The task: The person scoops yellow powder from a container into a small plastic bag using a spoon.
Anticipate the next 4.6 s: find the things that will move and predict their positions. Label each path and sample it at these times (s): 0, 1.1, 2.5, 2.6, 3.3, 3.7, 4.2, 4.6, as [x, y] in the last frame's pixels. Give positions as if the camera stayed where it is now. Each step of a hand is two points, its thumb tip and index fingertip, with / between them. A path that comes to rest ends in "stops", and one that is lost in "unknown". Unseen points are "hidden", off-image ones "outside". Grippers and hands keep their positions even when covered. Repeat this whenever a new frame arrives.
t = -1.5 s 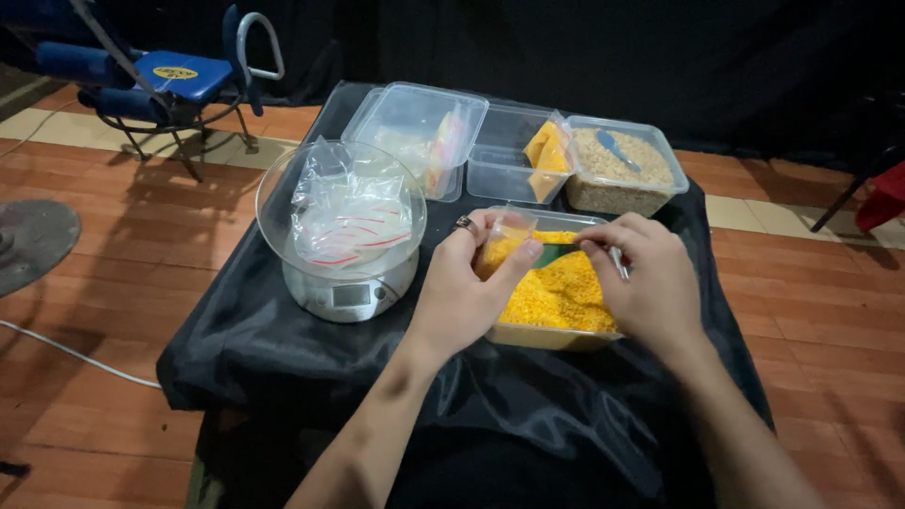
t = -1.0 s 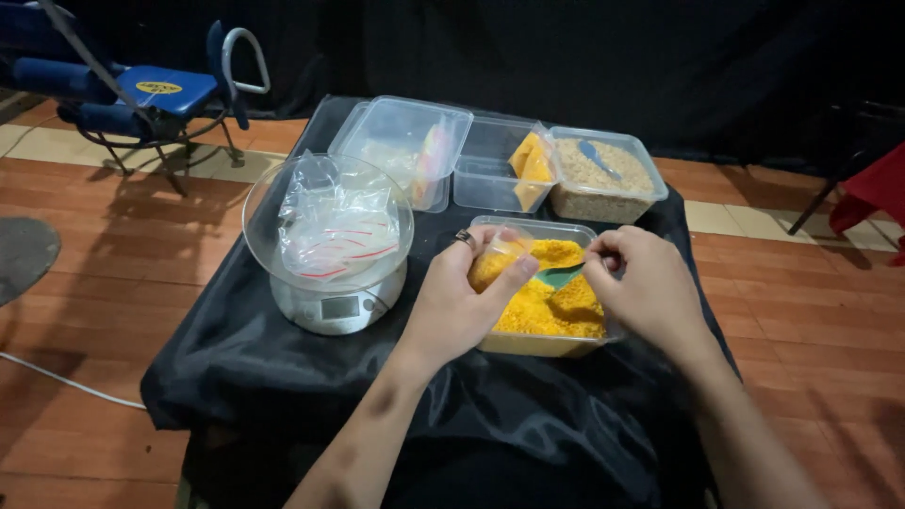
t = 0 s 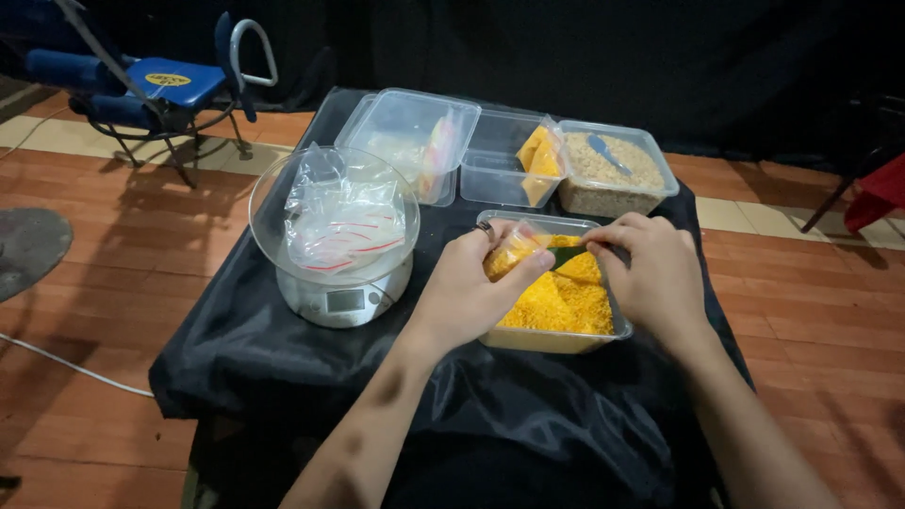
green plastic spoon: [574, 249] [604, 243] [579, 286] [581, 286] [587, 227] [602, 272] stops
small zip bag of yellow powder: [513, 252] [517, 255] [532, 248] [535, 243] [547, 258] [549, 241] [560, 255] [536, 257]
left hand: [552, 264]/[527, 239] [552, 266]/[536, 240] [569, 261]/[560, 221] [567, 254]/[557, 218] [579, 270]/[573, 245] [579, 247]/[563, 215] [576, 280]/[556, 235] [574, 274]/[555, 246]
right hand: [595, 250]/[589, 243] [630, 233]/[631, 230] [583, 268]/[594, 283] [586, 267]/[596, 284] [608, 221]/[611, 209] [614, 261]/[612, 259] [547, 261]/[556, 223] [543, 257]/[548, 227]

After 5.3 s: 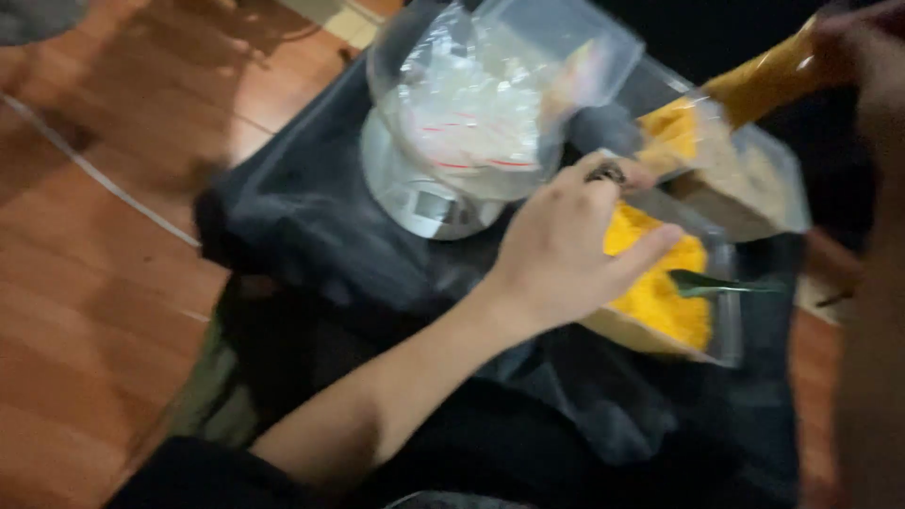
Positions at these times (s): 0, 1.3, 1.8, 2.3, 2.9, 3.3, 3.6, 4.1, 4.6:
small zip bag of yellow powder: [764, 79] [679, 119] stops
small empty clear zip bag: hidden hidden hidden [563, 84] [450, 54] [699, 243] [694, 287] [743, 282] [701, 308]
left hand: [677, 230]/[643, 191] [633, 193]/[621, 179] [456, 28]/[459, 26] [482, 143]/[490, 109] [403, 55]/[414, 34] [638, 213]/[642, 217] [668, 268]/[657, 272] [711, 307]/[703, 313] [684, 280]/[681, 257]
right hand: [842, 27]/[826, 26] [698, 59]/[718, 78] [516, 138]/[486, 115] [599, 118]/[581, 83] [533, 132]/[507, 90] [705, 262]/[748, 162] [713, 310]/[726, 277] [709, 310]/[724, 295] [739, 308]/[738, 292]

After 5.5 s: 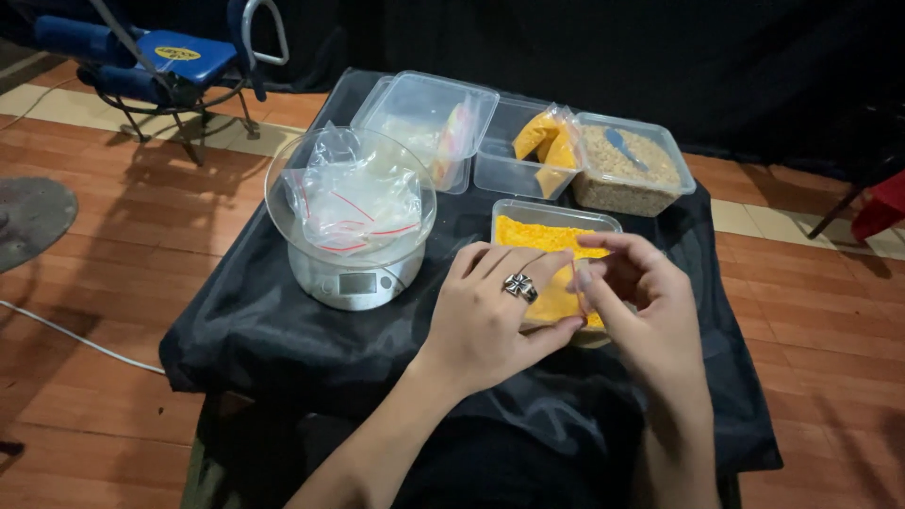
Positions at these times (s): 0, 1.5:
small empty clear zip bag: [557, 290] [522, 263]
left hand: [582, 316]/[570, 256] [538, 275]/[525, 234]
right hand: [575, 275]/[575, 240] [647, 236]/[624, 249]

